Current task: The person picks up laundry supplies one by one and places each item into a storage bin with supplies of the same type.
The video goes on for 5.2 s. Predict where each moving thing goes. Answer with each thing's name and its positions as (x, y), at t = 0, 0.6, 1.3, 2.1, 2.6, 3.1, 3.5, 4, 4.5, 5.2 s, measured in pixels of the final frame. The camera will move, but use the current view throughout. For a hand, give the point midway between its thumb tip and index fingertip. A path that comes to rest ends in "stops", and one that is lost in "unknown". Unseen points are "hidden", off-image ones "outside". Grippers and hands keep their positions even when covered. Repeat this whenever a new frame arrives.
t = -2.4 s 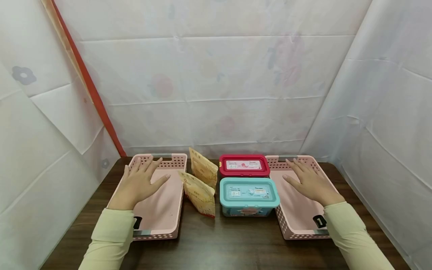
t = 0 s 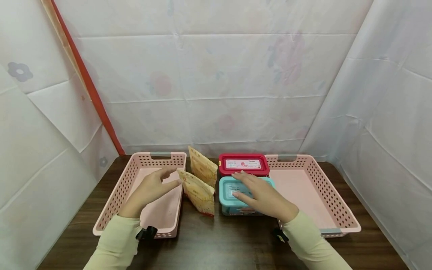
yellow pouch with red bottom stripe: (198, 192) (198, 192) (198, 192) (200, 194) (199, 192) (199, 184) (199, 181) (199, 179) stops
left hand: (172, 174) (178, 178) (177, 178) (177, 178) (177, 174) (176, 166) (175, 163) (175, 161) (173, 161) (168, 165)
right hand: (227, 186) (212, 192) (207, 199) (207, 200) (207, 199) (208, 194) (209, 191) (210, 189) (213, 181) (214, 171)

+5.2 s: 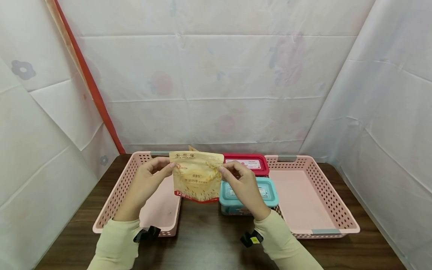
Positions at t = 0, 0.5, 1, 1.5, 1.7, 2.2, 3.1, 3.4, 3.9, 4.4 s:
yellow pouch with red bottom stripe: (197, 176) (193, 177) (181, 177) (165, 178) (160, 179) (152, 177) (151, 166) (153, 160) stops
left hand: (168, 164) (164, 164) (151, 164) (132, 166) (127, 167) (119, 167) (118, 156) (122, 151) (125, 153) (126, 155)
right hand: (214, 171) (211, 170) (198, 170) (183, 172) (178, 173) (169, 172) (166, 160) (168, 156) (166, 157) (165, 159)

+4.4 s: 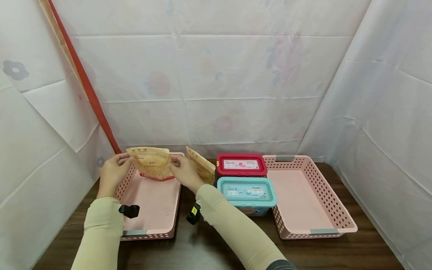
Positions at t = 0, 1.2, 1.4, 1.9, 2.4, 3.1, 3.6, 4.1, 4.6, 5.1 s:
left hand: (123, 156) (125, 157) (125, 158) (126, 162) (126, 162) (133, 164) (147, 165) (156, 165) (165, 164) (175, 161)
right hand: (162, 160) (163, 161) (162, 161) (161, 161) (162, 161) (172, 163) (187, 168) (199, 169) (207, 169) (211, 169)

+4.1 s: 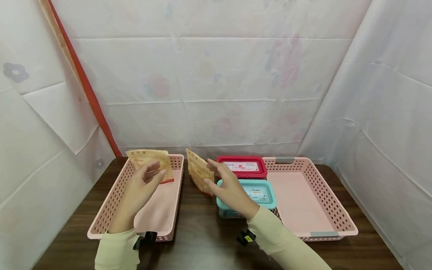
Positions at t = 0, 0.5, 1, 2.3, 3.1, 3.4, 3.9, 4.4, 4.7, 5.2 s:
left hand: (156, 167) (164, 165) (174, 163) (183, 157) stops
right hand: (199, 171) (206, 171) (211, 170) (207, 177) (207, 179) (207, 180) (206, 181) (207, 181) (207, 179) (207, 174)

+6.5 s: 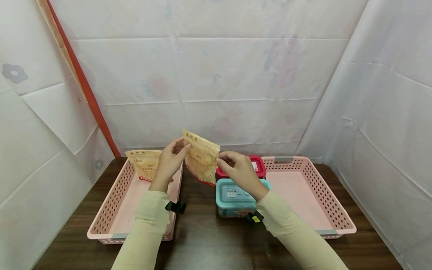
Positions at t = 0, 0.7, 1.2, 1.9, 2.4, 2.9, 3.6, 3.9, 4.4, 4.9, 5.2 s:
yellow pouch with red bottom stripe: (201, 157) (202, 159) (204, 161) (206, 161) (198, 161) (182, 162) (163, 165) (153, 167) (145, 171) (145, 176) (145, 177)
left hand: (181, 140) (175, 143) (175, 148) (176, 151) (168, 150) (152, 151) (130, 155) (120, 157) (110, 162) (112, 167) (111, 168)
right hand: (210, 161) (217, 155) (221, 150) (222, 149) (215, 150) (201, 152) (181, 157) (171, 159) (162, 164) (160, 170) (159, 171)

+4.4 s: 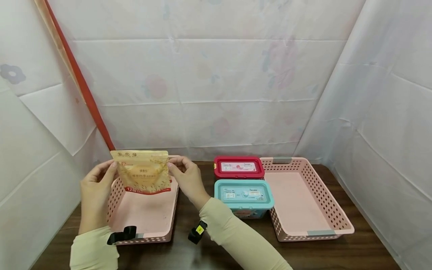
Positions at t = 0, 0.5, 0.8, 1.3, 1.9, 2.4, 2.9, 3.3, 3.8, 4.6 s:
yellow pouch with red bottom stripe: (144, 172) (144, 177) (143, 178) (143, 179) stops
left hand: (109, 163) (110, 168) (110, 169) (110, 171) (113, 173) (114, 172) (115, 173) (114, 173) stops
right hand: (160, 165) (159, 170) (158, 172) (156, 173) (157, 175) (156, 177) (156, 176) (158, 173) stops

